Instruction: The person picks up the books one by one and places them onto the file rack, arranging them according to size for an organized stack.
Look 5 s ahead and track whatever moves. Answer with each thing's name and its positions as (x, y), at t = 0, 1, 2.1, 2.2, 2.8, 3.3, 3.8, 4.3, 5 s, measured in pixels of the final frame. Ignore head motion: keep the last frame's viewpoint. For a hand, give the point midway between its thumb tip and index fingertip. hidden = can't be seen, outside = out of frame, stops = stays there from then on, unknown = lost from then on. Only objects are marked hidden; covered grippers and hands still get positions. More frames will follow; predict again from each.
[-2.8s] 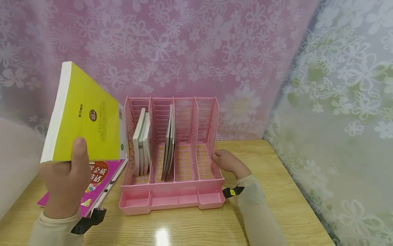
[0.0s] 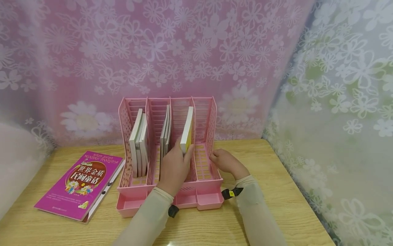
left hand: (194, 143) (192, 153) (195, 145) (195, 145) (186, 170) (131, 161) (132, 167) (133, 170) (123, 170)

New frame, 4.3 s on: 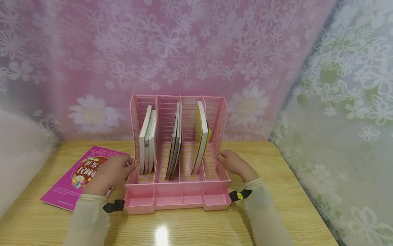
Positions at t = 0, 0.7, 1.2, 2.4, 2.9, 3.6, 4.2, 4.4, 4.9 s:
magenta book: (85, 176) (85, 176) (85, 176) (92, 176) (99, 164) (108, 143) (111, 147) (112, 151) (110, 154)
left hand: (140, 168) (130, 167) (117, 166) (120, 173) (118, 165) (105, 140) (108, 140) (117, 143) (118, 151)

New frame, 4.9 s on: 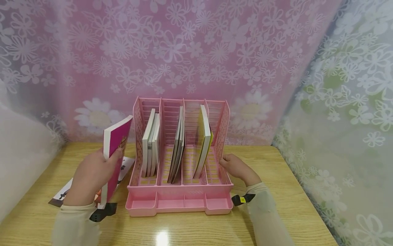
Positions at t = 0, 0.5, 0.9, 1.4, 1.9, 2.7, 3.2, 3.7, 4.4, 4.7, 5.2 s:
magenta book: (115, 156) (114, 149) (115, 149) (115, 150) (116, 149) stops
left hand: (121, 153) (120, 148) (118, 151) (117, 142) (120, 150) (124, 144) (125, 145) (126, 146) (127, 144) (128, 145) (122, 145)

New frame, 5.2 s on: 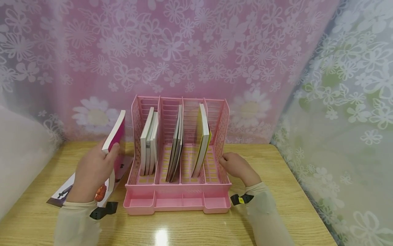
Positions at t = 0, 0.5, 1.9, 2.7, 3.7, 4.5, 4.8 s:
magenta book: (116, 148) (106, 134) hidden (172, 140) (186, 147) (194, 147) (195, 144)
left hand: (121, 144) (105, 133) unknown

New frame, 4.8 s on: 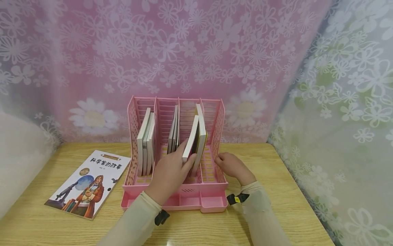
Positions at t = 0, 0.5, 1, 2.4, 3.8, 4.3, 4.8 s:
left hand: (197, 147) (195, 150) (192, 166) (198, 154) (135, 164) (138, 166) (138, 166)

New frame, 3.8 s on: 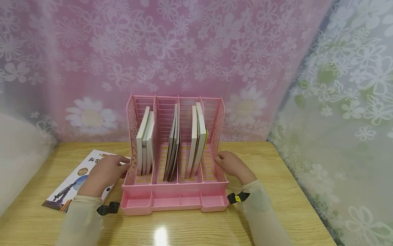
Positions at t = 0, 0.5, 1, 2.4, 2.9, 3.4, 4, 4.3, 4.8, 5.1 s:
white illustrated book: (81, 180) (81, 180) (81, 180) (81, 180) (81, 180) (81, 180) (85, 174) (100, 149) (104, 143) (104, 146)
left hand: (135, 163) (137, 165) (137, 166) (136, 165) (118, 169) (117, 178) (110, 168) (109, 147) (107, 136) (107, 140)

